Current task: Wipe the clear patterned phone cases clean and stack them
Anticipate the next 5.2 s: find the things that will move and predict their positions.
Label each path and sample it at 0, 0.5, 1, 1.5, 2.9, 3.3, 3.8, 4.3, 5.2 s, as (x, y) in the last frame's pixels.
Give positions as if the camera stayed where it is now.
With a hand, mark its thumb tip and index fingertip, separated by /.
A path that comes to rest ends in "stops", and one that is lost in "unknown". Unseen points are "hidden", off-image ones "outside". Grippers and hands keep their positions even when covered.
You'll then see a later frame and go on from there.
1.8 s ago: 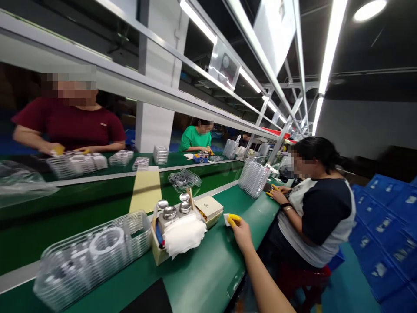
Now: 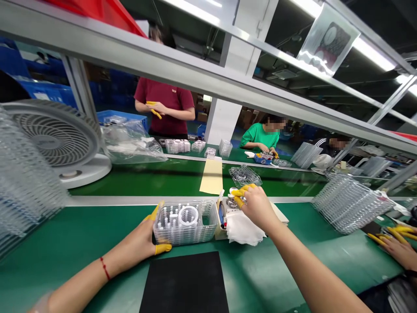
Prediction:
small white wipe: (235, 196) (232, 200) (238, 209) (239, 210) (194, 302) (201, 287) outside (210, 307) (215, 288)
clear flower-patterned phone case: (186, 214) (188, 215) (188, 215) (188, 215) outside (196, 312) (197, 310) stops
left hand: (170, 240)/(172, 205) (165, 245)/(152, 207) unknown
right hand: (237, 197)/(237, 201) (240, 201)/(238, 206) (249, 214)/(243, 212) (247, 214)/(242, 213) (197, 308)/(181, 312) (214, 291)/(197, 293) outside (216, 302)/(201, 310) (227, 291)/(216, 297)

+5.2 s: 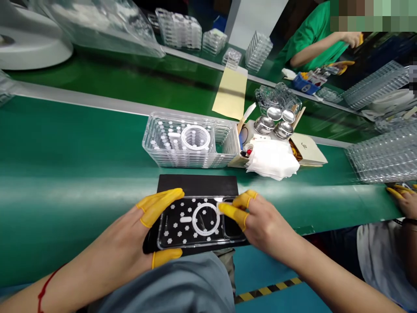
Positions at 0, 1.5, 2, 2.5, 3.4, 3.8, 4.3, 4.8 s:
small white wipe: (220, 208) (233, 205) (241, 191) (199, 192) (198, 215) (197, 231) (205, 274) (230, 243)
clear flower-patterned phone case: (202, 221) (202, 224) (199, 220) (195, 216) (197, 219) (195, 219) (197, 218) (198, 217)
right hand: (234, 213)/(220, 214) (251, 210)/(246, 223) (244, 188)/(237, 182) (194, 218)/(181, 209) (168, 231)/(151, 222) (219, 227)/(196, 221) (234, 272)/(207, 264) (250, 255)/(242, 268)

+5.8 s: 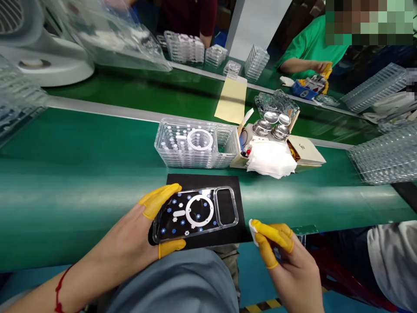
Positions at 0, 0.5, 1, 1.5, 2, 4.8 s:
small white wipe: (253, 230) (257, 218) (258, 218) (260, 217) (262, 203) (269, 158)
clear flower-patterned phone case: (195, 214) (199, 226) (203, 222) (212, 233) (214, 232) (62, 145)
clear flower-patterned phone case: (197, 138) (197, 138) (197, 138) (197, 138) (197, 138) (214, 209)
left hand: (181, 237)/(177, 191) (176, 249)/(173, 200) (178, 253)/(151, 184) (184, 281)/(150, 193) (185, 277)/(162, 201) (190, 230)/(191, 173)
right hand: (259, 238)/(252, 228) (263, 225)/(259, 218) (260, 221)/(261, 213) (259, 220)/(261, 215) (261, 206)/(263, 204) (273, 164)/(269, 156)

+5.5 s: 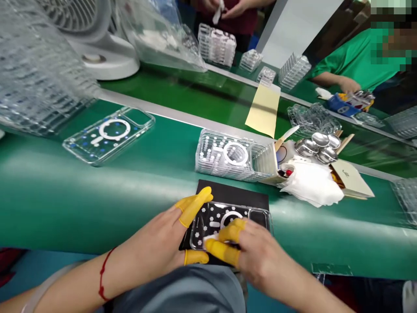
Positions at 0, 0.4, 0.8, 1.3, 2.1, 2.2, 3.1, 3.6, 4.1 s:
small white wipe: (208, 241) (224, 241) (238, 241) (254, 245) (268, 237) (289, 227) (206, 229) (218, 237) (241, 254)
clear flower-patterned phone case: (229, 229) (231, 231) (231, 228) (233, 229) (233, 231) (239, 233) (229, 226) stops
left hand: (206, 253)/(211, 198) (206, 255)/(210, 196) (207, 254)/(213, 196) (209, 249)/(214, 199) (204, 246)/(212, 199) (206, 234)/(215, 195) (199, 253)/(206, 194) (202, 251)/(208, 193) (205, 244)/(209, 195)
right hand: (235, 246)/(216, 241) (217, 216)/(204, 212) (256, 252)/(231, 246) (265, 253)/(238, 248) (295, 242)/(273, 243) (309, 233)/(296, 228) (223, 233)/(204, 222) (240, 241)/(220, 233) (265, 264)/(239, 252)

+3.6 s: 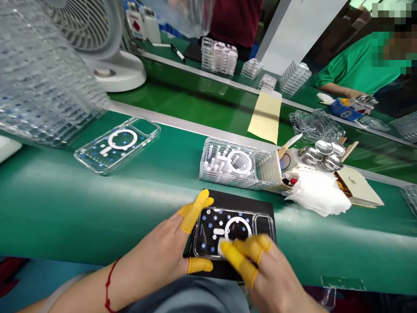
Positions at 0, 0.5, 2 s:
small white wipe: (223, 247) (247, 265) (278, 270)
clear flower-patterned phone case: (233, 235) (235, 234) (270, 287)
left hand: (206, 261)/(212, 202) (210, 254)/(213, 203) outside/(242, 238)
right hand: (245, 252)/(226, 242) (273, 276)/(245, 263) (285, 268)/(249, 252)

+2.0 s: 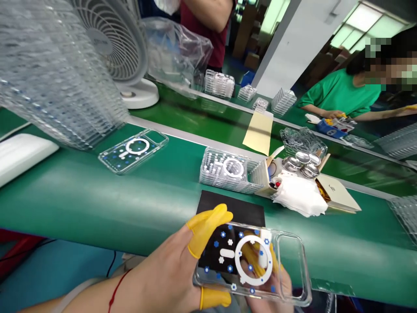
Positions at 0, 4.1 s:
clear flower-patterned phone case: (252, 262) (250, 250)
left hand: (230, 294)/(230, 220) (229, 282)/(222, 214)
right hand: (269, 255)/(239, 244) (266, 245)/(259, 241)

